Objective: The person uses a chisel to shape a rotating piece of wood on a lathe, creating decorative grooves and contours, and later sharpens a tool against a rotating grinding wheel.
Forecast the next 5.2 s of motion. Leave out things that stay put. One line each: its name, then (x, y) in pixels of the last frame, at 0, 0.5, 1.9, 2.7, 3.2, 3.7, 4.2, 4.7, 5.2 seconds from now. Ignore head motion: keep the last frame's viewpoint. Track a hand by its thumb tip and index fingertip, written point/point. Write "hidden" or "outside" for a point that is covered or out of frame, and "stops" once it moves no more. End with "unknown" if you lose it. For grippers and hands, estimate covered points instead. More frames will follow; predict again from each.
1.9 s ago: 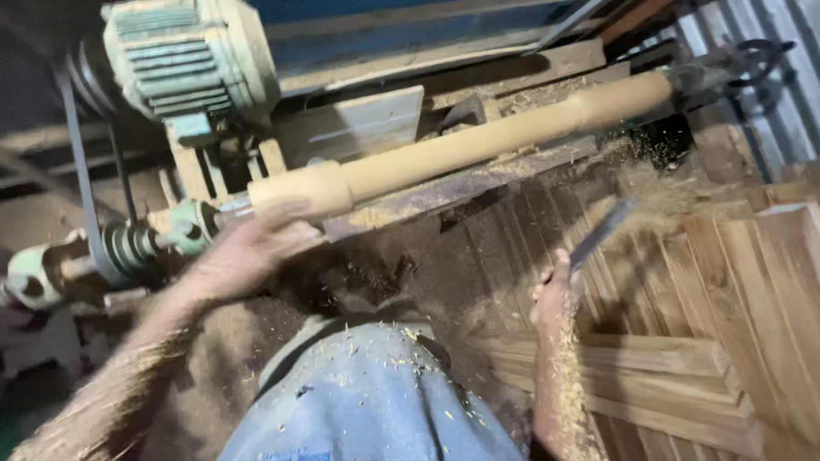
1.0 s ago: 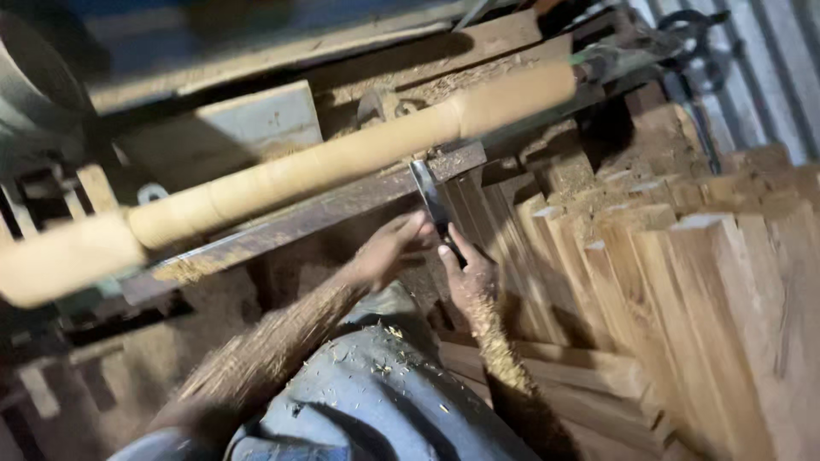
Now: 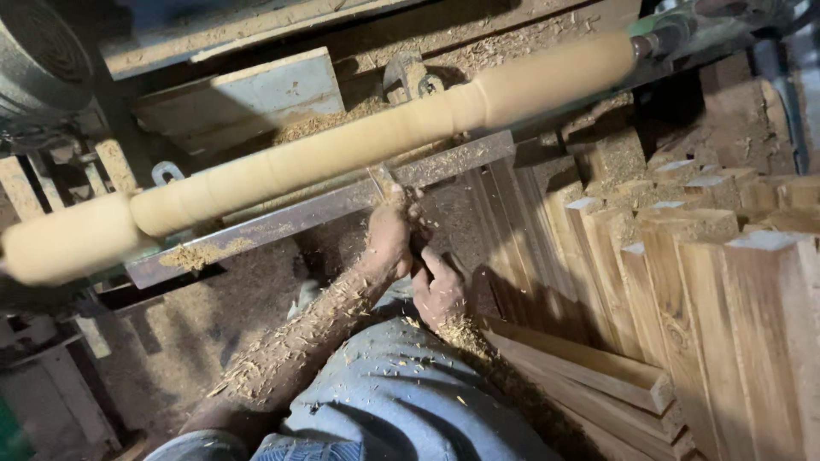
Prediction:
narrow dark metal chisel: (398, 211) (464, 191) (408, 241) (234, 321) (185, 369) (39, 329) outside outside outside
left hand: (392, 185)/(416, 199) (471, 174)/(475, 190) (380, 235)/(387, 233) unknown
right hand: (426, 268)/(426, 247) (484, 241)/(492, 224) (439, 259)/(439, 245) (264, 349)/(256, 327) (187, 400)/(185, 374) (26, 373)/(15, 340) outside outside (106, 415)/(81, 398)

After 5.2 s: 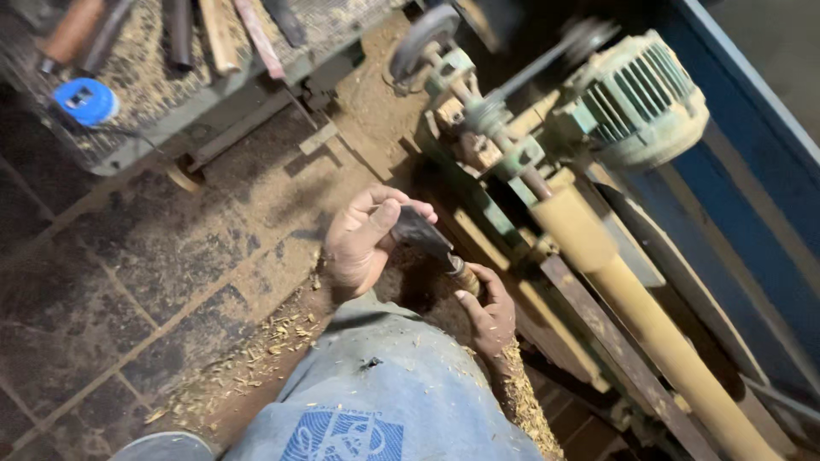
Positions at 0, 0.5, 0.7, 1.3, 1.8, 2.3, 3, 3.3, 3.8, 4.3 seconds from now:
wide chisel with pale wooden handle: (437, 248) (433, 237) (419, 158) (363, 21) (396, 24) (400, 36) (404, 32) (403, 41) (409, 22) (415, 9)
left hand: (390, 204)/(406, 198) (451, 227)/(444, 170) (423, 173)/(416, 139) (422, 53)/(431, 58) (441, 59)/(460, 56) (443, 72)/(461, 68) (451, 70)/(464, 64) (446, 78)/(461, 74) (457, 61)/(469, 54) (471, 56)/(471, 44)
right hand: (461, 294)/(468, 268) (448, 279)/(464, 262) (440, 268)/(447, 257) (443, 233)/(446, 237) (444, 212)/(447, 224) (446, 212)/(450, 220) (444, 216)/(446, 225) (444, 218)/(446, 228) (444, 216)/(445, 222) (444, 210)/(444, 217)

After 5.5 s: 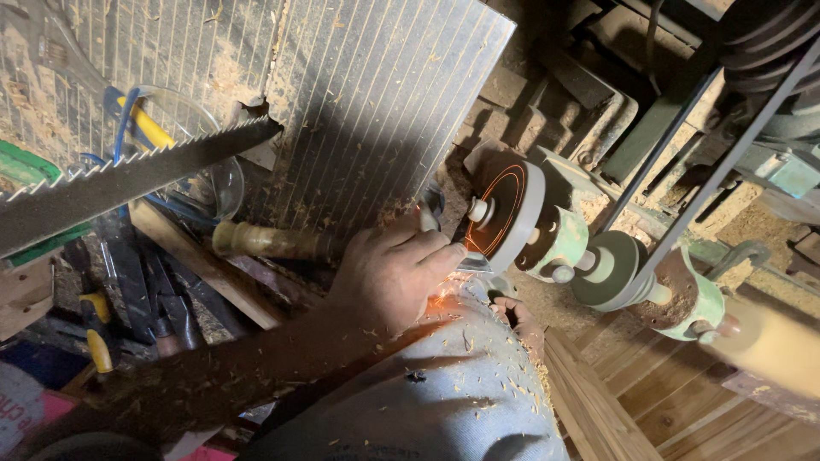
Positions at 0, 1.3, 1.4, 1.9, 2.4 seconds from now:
left hand: (477, 323)/(456, 248) (451, 280)/(452, 256) (454, 280)/(457, 250) (430, 276)/(445, 257) (414, 273)/(439, 254)

